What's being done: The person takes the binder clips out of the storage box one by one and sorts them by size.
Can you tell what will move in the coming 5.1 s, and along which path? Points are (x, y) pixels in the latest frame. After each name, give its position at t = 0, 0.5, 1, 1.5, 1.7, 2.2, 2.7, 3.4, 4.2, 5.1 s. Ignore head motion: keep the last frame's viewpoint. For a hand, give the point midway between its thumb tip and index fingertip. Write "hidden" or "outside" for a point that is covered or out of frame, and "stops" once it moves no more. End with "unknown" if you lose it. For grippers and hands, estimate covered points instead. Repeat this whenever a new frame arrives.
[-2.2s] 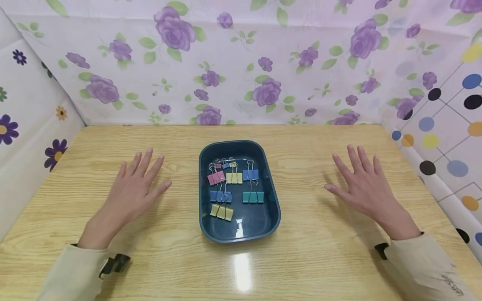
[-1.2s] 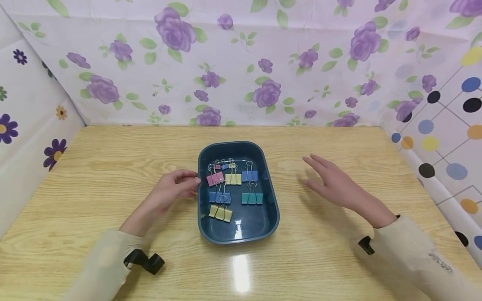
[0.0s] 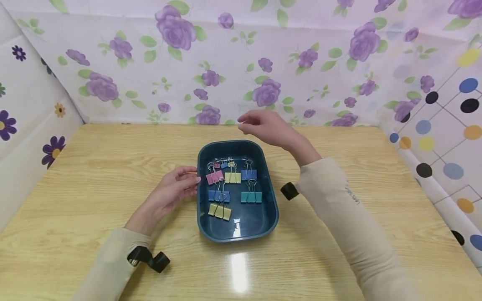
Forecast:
medium pink binder clip: (215, 177) (215, 177) (215, 177) (215, 177) (215, 178) (213, 173) (215, 160) (233, 163) (278, 165) (290, 170)
right hand: (235, 126) (211, 145) (208, 156) (209, 163) (208, 165) (209, 160) (210, 146) (229, 147) (271, 150) (285, 155)

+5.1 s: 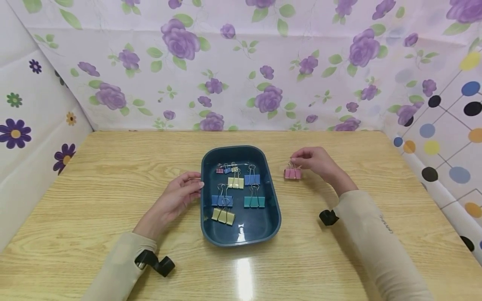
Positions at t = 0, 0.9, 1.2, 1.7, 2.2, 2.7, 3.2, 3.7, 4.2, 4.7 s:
medium yellow binder clip: (236, 183) (236, 183) (236, 183) (236, 183) (236, 183) (236, 183) (236, 183) (235, 184) (236, 180) (240, 173)
right hand: (288, 160) (287, 161) (289, 157) (285, 148) (253, 150) (235, 158) (232, 166) (231, 171) (229, 164) (234, 157)

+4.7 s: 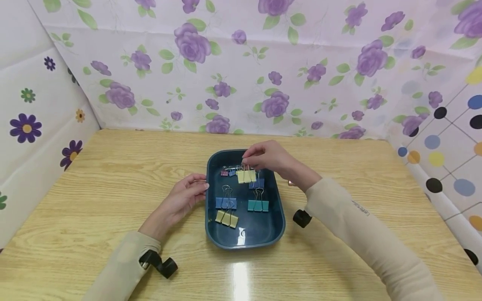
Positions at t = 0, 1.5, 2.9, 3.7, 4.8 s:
medium yellow binder clip: (246, 176) (310, 178) (318, 182) stops
right hand: (241, 160) (305, 163) (314, 167) (292, 159) (251, 162)

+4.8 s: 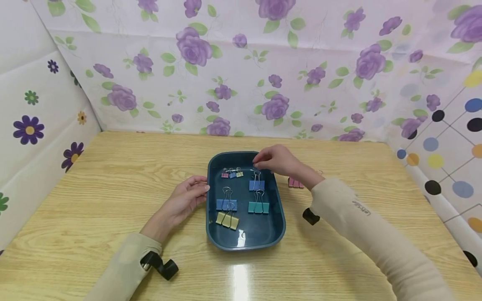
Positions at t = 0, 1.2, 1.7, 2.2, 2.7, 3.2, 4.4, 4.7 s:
medium blue binder clip: (257, 185) (257, 185) (258, 188) (252, 183) (257, 171) (286, 169) (337, 182) (342, 186)
right hand: (252, 164) (251, 171) (254, 175) (249, 168) (256, 157) (280, 153) (330, 166) (336, 168)

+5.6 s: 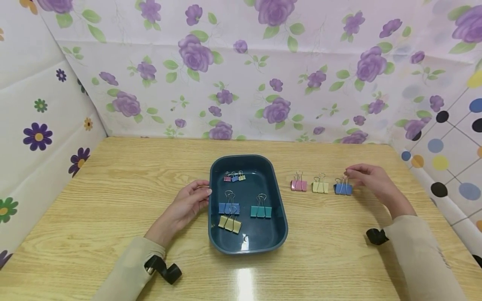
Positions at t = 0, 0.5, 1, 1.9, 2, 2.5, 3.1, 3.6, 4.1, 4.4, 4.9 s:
large teal binder clip: (261, 212) (261, 212) (261, 212) (261, 212) (261, 212) (257, 213) (248, 210) (263, 196) (277, 191) (294, 195) (303, 209)
right hand: (341, 170) (323, 171) (280, 178) (254, 189) (254, 192) (250, 199) (247, 195) (259, 177) (277, 173) (287, 178) (298, 191)

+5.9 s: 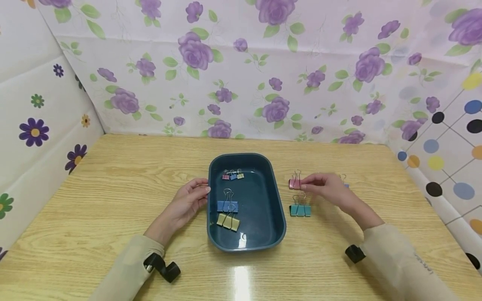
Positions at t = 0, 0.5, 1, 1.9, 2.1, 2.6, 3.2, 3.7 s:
large blue binder clip: (227, 207) (227, 207) (227, 207) (227, 207) (227, 207) (230, 199) (250, 194) (293, 194)
right hand: (296, 185) (275, 170) (238, 177) (222, 189) (223, 190) (224, 182) (243, 175) (286, 176)

